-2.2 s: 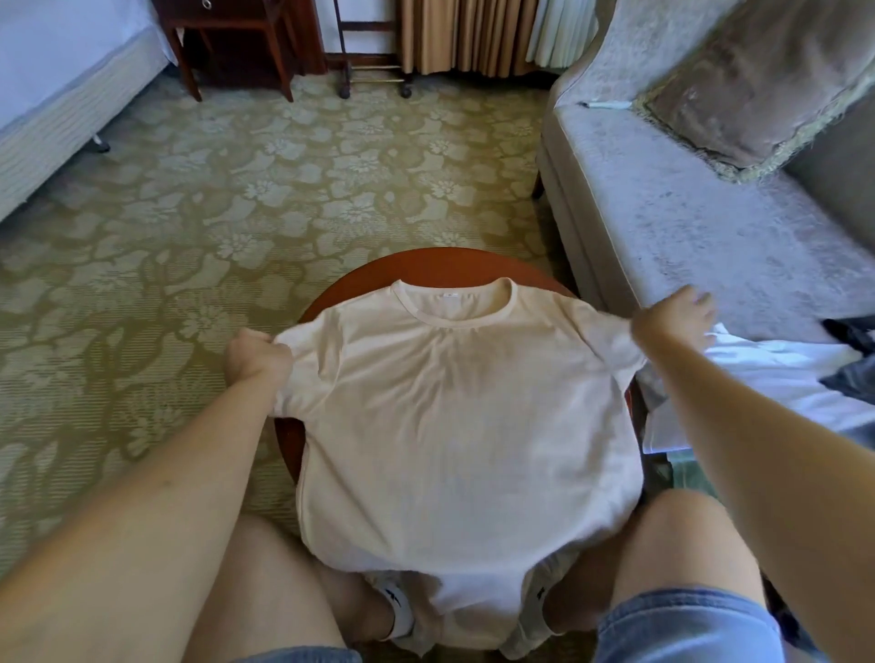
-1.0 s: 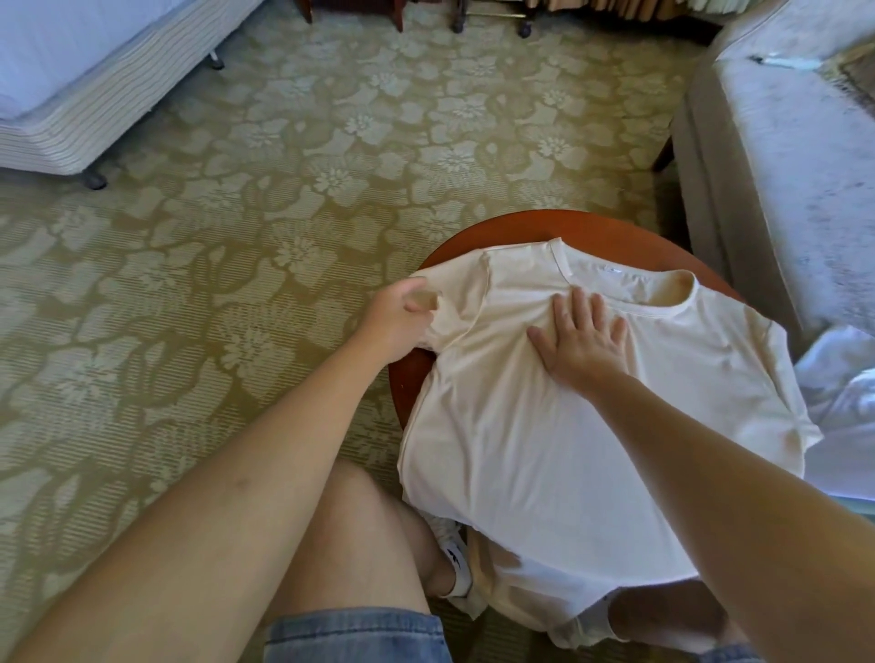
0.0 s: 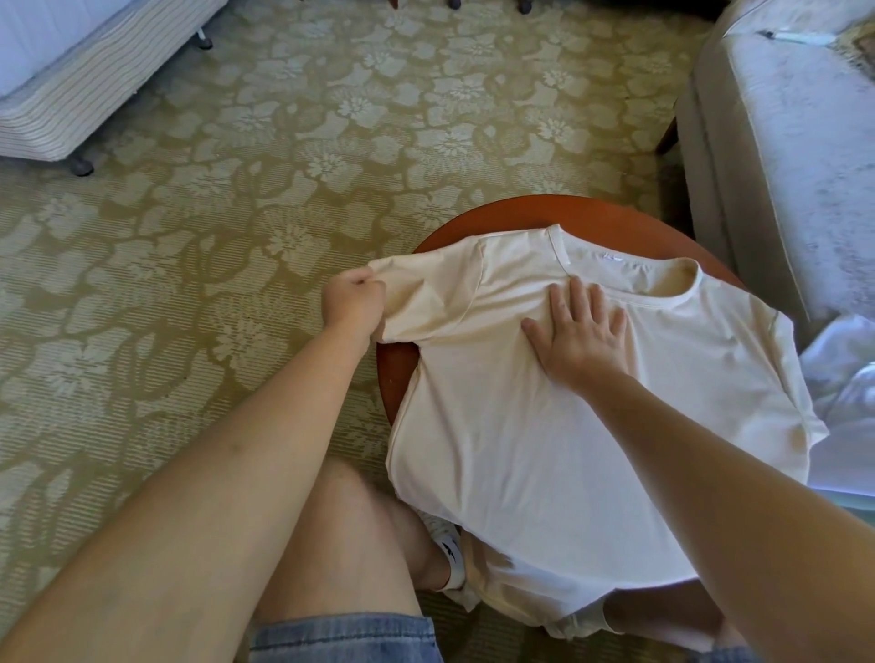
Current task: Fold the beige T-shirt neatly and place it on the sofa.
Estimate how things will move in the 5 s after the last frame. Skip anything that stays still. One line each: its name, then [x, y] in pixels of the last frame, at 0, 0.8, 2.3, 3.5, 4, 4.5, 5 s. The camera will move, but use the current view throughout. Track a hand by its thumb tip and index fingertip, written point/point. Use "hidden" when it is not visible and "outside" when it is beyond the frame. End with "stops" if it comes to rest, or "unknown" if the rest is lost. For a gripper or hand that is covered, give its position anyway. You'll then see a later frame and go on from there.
beige T-shirt: [577, 424] [565, 418] [533, 403] [545, 411] [549, 407] stops
left hand: [372, 290]/[369, 267] [390, 288]/[360, 252] [584, 312]/[558, 263] [643, 340]/[613, 291] [596, 323]/[565, 280] [544, 309]/[512, 268] [513, 311]/[470, 268]
right hand: [528, 317]/[557, 284] [522, 312]/[550, 277] [793, 328]/[771, 344] [799, 353]/[836, 297] [820, 325]/[848, 288] [845, 331]/outside [722, 300]/[715, 262]

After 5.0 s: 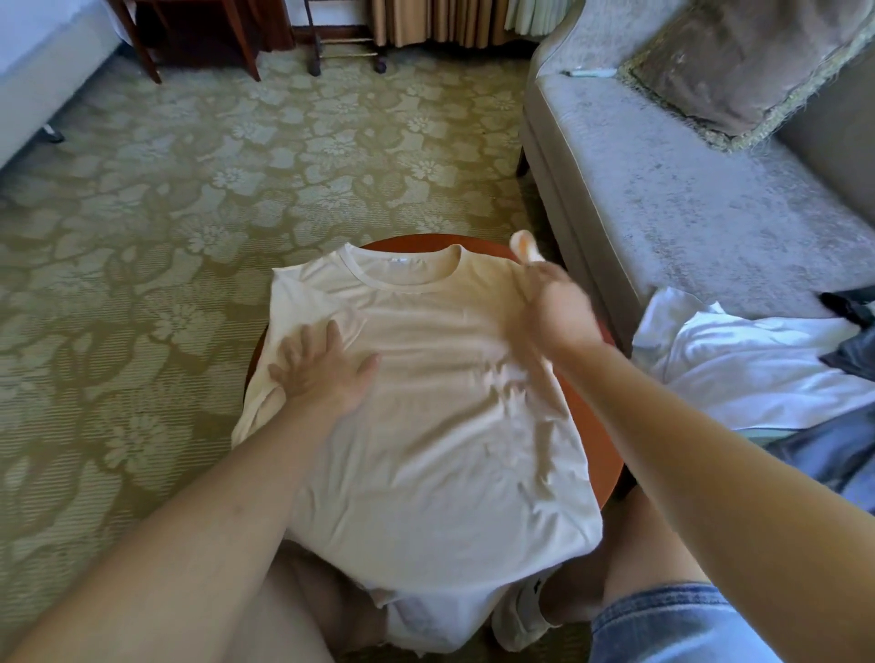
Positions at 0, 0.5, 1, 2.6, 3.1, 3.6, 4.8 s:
beige T-shirt: [427, 427] [421, 424] [441, 421] [441, 351] [448, 382] [493, 511] [462, 414]
left hand: [374, 350]/[330, 319] [363, 358]/[324, 327] [340, 358]/[289, 317] unknown
right hand: [534, 304]/[525, 273] [476, 363]/[497, 331] [553, 358]/[593, 318] [580, 416]/[590, 420] [623, 420]/[619, 421] [709, 513]/[692, 517] [657, 297]/[647, 319]

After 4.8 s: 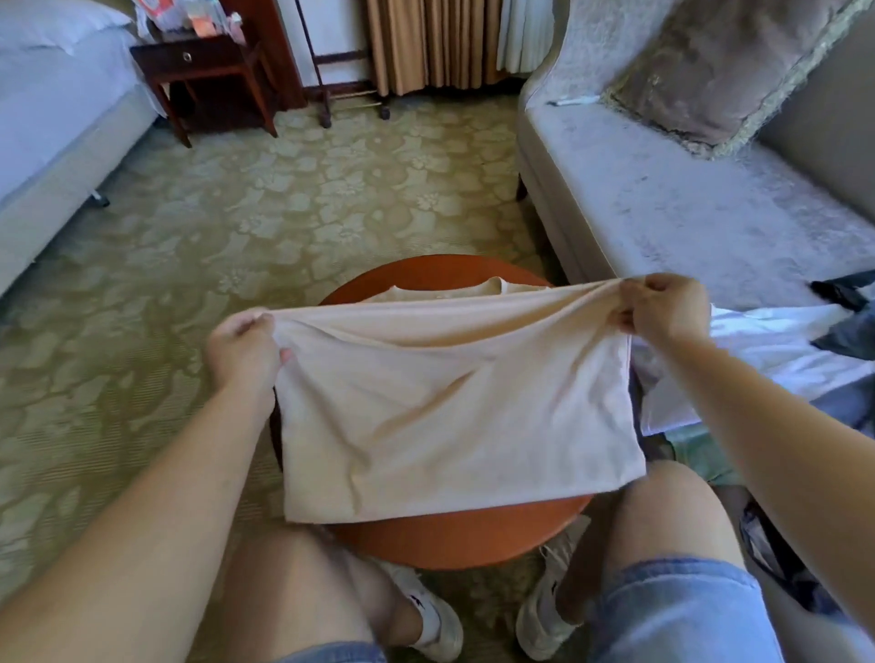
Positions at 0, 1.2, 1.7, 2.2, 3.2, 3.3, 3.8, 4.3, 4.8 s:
beige T-shirt: [458, 403] [450, 369] [442, 376] [447, 374] [448, 398] [437, 396] [491, 398] [478, 386] [434, 367]
left hand: [267, 311]/[264, 304] [365, 343]/[338, 325] [382, 309]/[385, 289] [370, 300]/[343, 274] [332, 407]/[347, 390] [323, 402]/[329, 378] [537, 333]/[509, 272] [480, 439]/[462, 388] [368, 362]/[303, 345]
right hand: [626, 289]/[619, 308] [506, 334]/[529, 309] [465, 287]/[461, 267] [480, 283]/[488, 253] [461, 419]/[472, 375] [460, 407]/[471, 369] [579, 375]/[555, 390] [490, 379]/[481, 354] [491, 336]/[543, 316]

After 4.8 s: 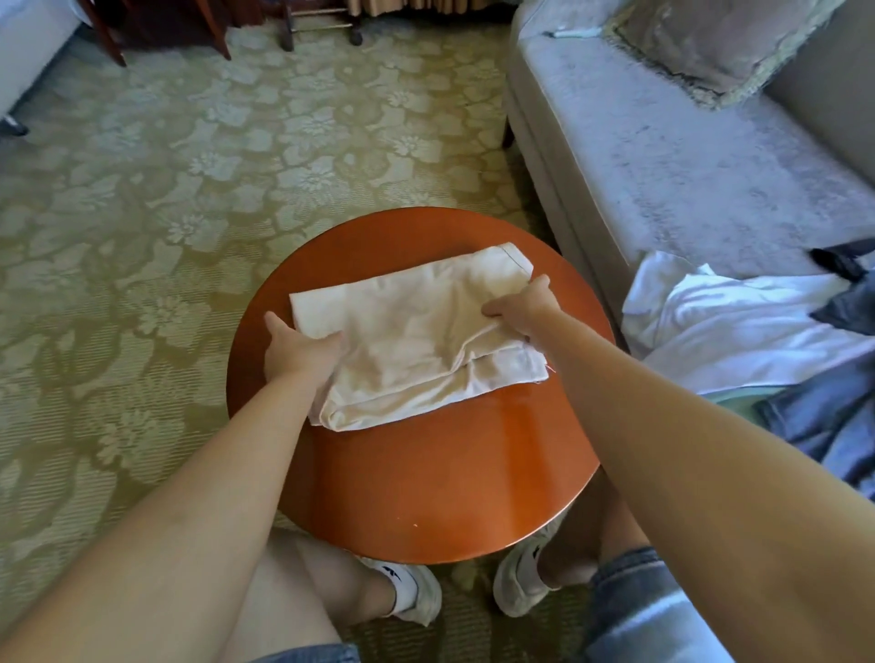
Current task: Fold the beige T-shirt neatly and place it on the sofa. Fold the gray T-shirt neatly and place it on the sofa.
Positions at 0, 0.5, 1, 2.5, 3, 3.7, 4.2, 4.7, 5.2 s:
beige T-shirt: [417, 339] [607, 402] outside hidden hidden hidden hidden hidden hidden
gray T-shirt: [827, 403] [827, 403] [827, 403] outside [659, 355] [519, 403] [514, 264] [478, 400] [489, 400]
left hand: [342, 333]/[264, 312] [488, 337]/[498, 312] outside outside outside [377, 223]/[391, 246] outside [396, 306]/[366, 241] [514, 328]/[468, 287]
right hand: [483, 305]/[539, 282] [745, 404]/[849, 337] unknown

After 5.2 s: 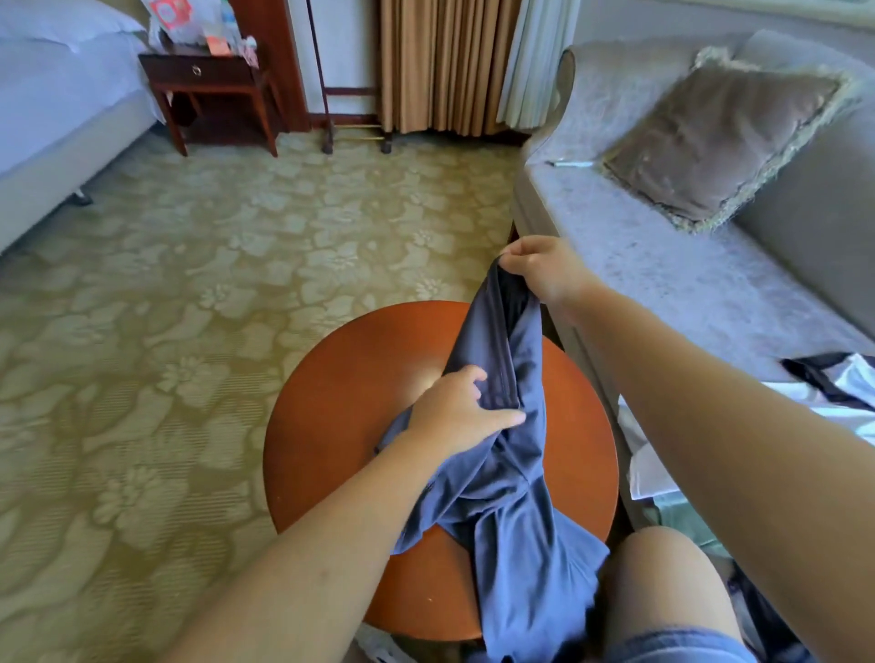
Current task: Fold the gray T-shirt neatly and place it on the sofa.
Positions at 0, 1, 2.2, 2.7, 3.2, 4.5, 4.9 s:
gray T-shirt: [499, 478] [474, 483] [476, 515] [451, 482] [446, 490] [442, 304] [492, 379]
left hand: [526, 415]/[486, 376] [400, 396]/[386, 389] [349, 318]/[360, 330] [305, 354]/[304, 349] [299, 359]/[298, 349] unknown
right hand: [501, 264]/[503, 269] [457, 428]/[479, 438] [517, 453]/[522, 465] [494, 417]/[503, 436] [502, 449]/[514, 454] unknown

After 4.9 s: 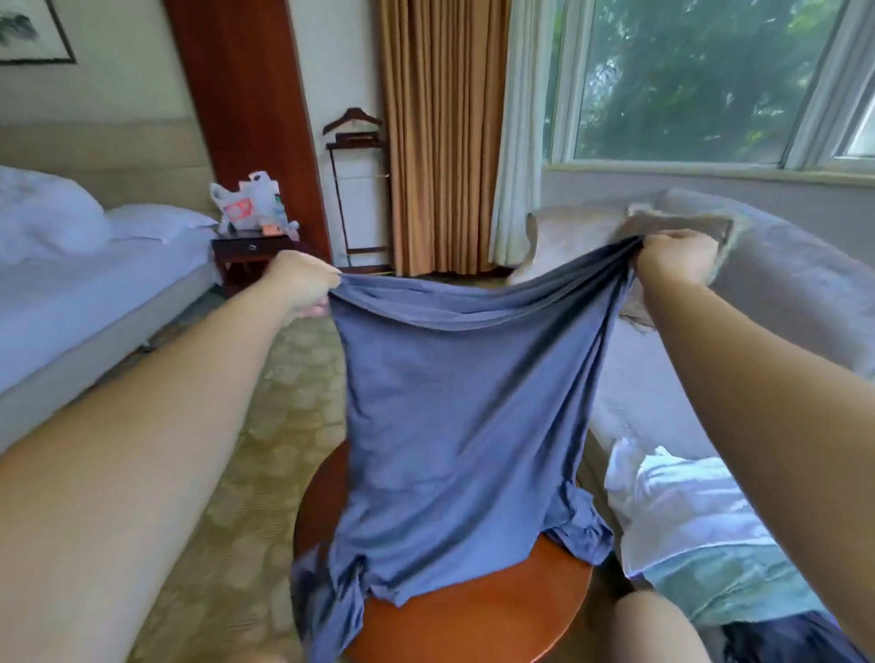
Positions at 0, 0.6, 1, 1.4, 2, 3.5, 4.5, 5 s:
gray T-shirt: [458, 437] [399, 438] [414, 512] [435, 536] [456, 531] [459, 543] [445, 542] [442, 554]
left hand: [334, 279]/[345, 279] [311, 506]/[312, 515] [368, 506]/[362, 503] [430, 551]/[398, 512] [409, 561]/[378, 527] [310, 487]/[283, 469] [393, 504]/[366, 481] [384, 498]/[359, 480]
right hand: [650, 246]/[642, 240] [254, 309]/[238, 311] [413, 530]/[446, 510] [479, 526]/[496, 495] [485, 556]/[494, 525] [395, 502]/[410, 471] [431, 530]/[452, 494] [494, 499]/[511, 474]

